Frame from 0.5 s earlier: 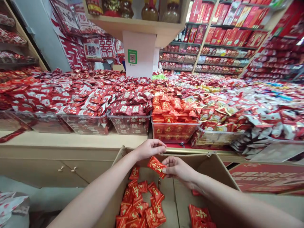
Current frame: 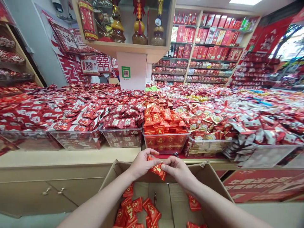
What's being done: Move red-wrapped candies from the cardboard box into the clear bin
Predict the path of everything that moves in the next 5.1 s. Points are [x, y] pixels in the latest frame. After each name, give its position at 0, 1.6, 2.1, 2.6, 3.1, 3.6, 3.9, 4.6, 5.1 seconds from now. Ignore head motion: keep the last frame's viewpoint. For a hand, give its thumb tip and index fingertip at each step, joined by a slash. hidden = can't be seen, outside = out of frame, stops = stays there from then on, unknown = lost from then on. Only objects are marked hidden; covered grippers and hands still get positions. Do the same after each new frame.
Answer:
red-wrapped candy: [157, 168] [170, 103] hidden hidden hidden hidden hidden hidden hidden
red-wrapped candy: hidden hidden hidden hidden [174, 209] [164, 161] [164, 158] [161, 162] [142, 125]
left hand: [160, 160]/[159, 154] [156, 155]/[156, 155] [157, 157]/[156, 156] [160, 160]/[159, 158] [159, 160]/[160, 159] [169, 168]/[169, 160] [164, 161]/[162, 157] [166, 170]/[163, 165] [144, 130]/[143, 124]
right hand: [162, 165]/[165, 166] [174, 106]/[173, 106] [178, 109]/[172, 109] unknown

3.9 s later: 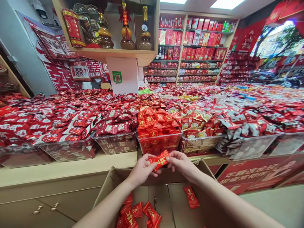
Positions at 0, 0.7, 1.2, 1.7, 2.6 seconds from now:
red-wrapped candy: [160, 160] [157, 165] [135, 129] [141, 128] [142, 127]
left hand: [160, 164]/[158, 159] [162, 172]/[159, 167] [138, 134]/[137, 129] [143, 133]/[144, 127] [146, 132]/[143, 132]
right hand: [166, 158]/[167, 158] [161, 168]/[161, 165] [164, 159]/[167, 166] [164, 163]/[167, 167] [165, 166]/[167, 168]

